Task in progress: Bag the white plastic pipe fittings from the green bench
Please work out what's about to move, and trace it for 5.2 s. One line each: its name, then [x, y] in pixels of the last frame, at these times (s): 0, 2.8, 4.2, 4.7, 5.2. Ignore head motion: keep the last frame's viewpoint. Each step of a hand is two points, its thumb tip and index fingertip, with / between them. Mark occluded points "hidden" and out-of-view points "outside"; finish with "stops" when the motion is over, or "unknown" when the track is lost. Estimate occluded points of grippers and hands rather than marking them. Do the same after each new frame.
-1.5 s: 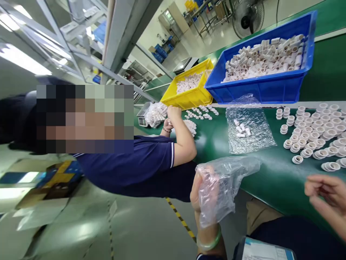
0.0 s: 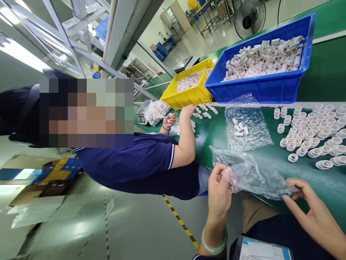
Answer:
clear plastic bag: [251, 175] [292, 189] [289, 188] stops
pair of white fitting stacks: hidden [344, 156] [344, 156] [344, 158] [338, 173]
left hand: [231, 169]/[228, 177] [292, 168]/[290, 176] stops
right hand: [283, 194]/[284, 188] outside unknown

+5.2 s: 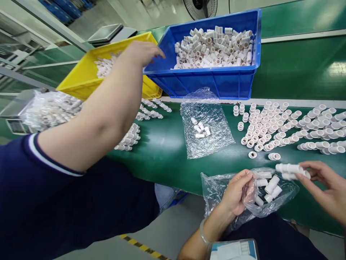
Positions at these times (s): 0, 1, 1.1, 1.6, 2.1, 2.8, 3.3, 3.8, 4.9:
clear plastic bag: [255, 195] [248, 198] [247, 197] [248, 195] [272, 206] [272, 199] [271, 196] [273, 196] [266, 197]
bunch of white pipe fittings: [274, 156] [256, 157] [258, 158] [272, 186] hidden hidden hidden hidden hidden
white pipe fitting stack: hidden hidden hidden [311, 146] [311, 146] [316, 153] hidden hidden hidden
pair of white fitting stacks: hidden hidden hidden hidden hidden hidden [340, 147] [330, 160] hidden
left hand: [255, 174]/[254, 179] [251, 175]/[251, 181] [250, 175]/[250, 181] [249, 174]/[249, 180] [246, 176]/[247, 184] [257, 174]/[258, 181] [259, 175]/[264, 176] [261, 174]/[265, 176] [258, 173]/[263, 173]
right hand: [296, 178]/[295, 168] [256, 160]/[255, 155] [258, 161]/[258, 157] [274, 203]/[269, 190] [318, 225]/[312, 220] [320, 157]/[319, 150] [330, 153]/[345, 143] [333, 163]/[333, 157] [305, 190]/[296, 175]

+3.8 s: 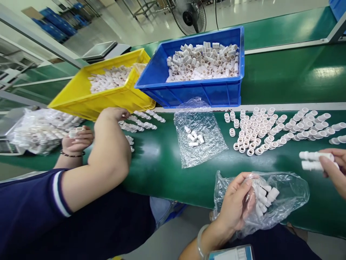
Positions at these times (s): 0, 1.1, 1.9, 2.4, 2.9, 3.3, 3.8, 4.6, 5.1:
clear plastic bag: [263, 201] [256, 202] [259, 203] [252, 205] [252, 203] [252, 203] [249, 202] stops
white pipe fitting stack: hidden [272, 147] [272, 147] [260, 151] [274, 174] hidden hidden hidden hidden
left hand: [251, 179]/[256, 180] [248, 178]/[254, 178] [248, 180]/[253, 179] [246, 182]/[251, 182] [245, 180]/[251, 178] [244, 182]/[250, 179] [243, 181]/[248, 178] [242, 182]/[247, 179] [240, 180]/[245, 177]
right hand: [318, 163]/[318, 157] [292, 192]/[283, 177] unknown

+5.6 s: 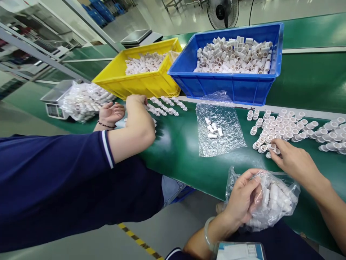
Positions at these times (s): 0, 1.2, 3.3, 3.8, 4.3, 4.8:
clear plastic bag: [266, 199] [263, 199] [316, 223] [314, 213] [301, 207] [303, 204]
left hand: [261, 177]/[265, 175] [257, 176]/[261, 175] [284, 190]/[291, 196] [286, 183]/[292, 192] [287, 175]/[293, 181] [285, 175]/[291, 181]
right hand: [272, 151]/[273, 146] [259, 151]/[261, 148] unknown

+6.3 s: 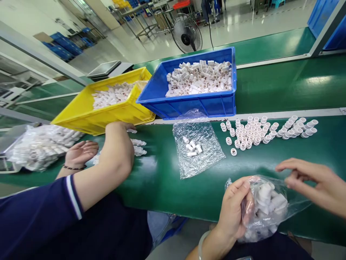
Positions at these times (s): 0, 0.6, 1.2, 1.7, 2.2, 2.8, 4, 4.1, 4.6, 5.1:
bunch of white pipe fittings: hidden hidden [309, 131] [297, 140] [306, 137] hidden hidden hidden hidden hidden
left hand: [251, 180]/[259, 180] [248, 182]/[257, 183] [248, 181]/[256, 182] [247, 179]/[255, 181] [246, 181]/[255, 182] [245, 178]/[255, 178] [244, 181]/[253, 181] [244, 181]/[252, 181] [243, 178]/[249, 177] [244, 180]/[252, 179]
right hand: [287, 176]/[279, 166] [289, 139]/[290, 133] [304, 133]/[312, 125] [295, 133]/[298, 135] [299, 137]/[301, 131] unknown

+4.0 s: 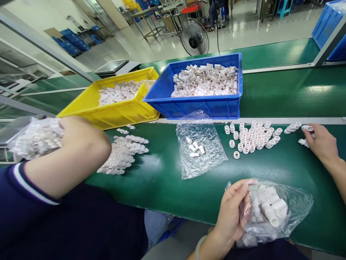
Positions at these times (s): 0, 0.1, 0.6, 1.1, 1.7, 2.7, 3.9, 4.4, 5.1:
clear plastic bag: [269, 212] [268, 212] [266, 211] [270, 214] [269, 212] [268, 214] [270, 233] [269, 221] [270, 225]
white pipe fitting stack: [304, 143] [304, 143] [304, 143] [304, 143] [306, 167] hidden hidden hidden hidden
left hand: [249, 184]/[256, 185] [249, 184]/[256, 185] [247, 181]/[253, 180] [249, 183]/[256, 183] [249, 183]/[256, 183] [244, 185]/[253, 184] [233, 196]/[245, 194] [242, 188]/[254, 187] [242, 190]/[254, 189]
right hand: [304, 131]/[307, 126] [311, 130]/[314, 125] [290, 192]/[282, 177] [303, 143]/[303, 132] [300, 162]/[296, 157] [288, 132]/[286, 129] unknown

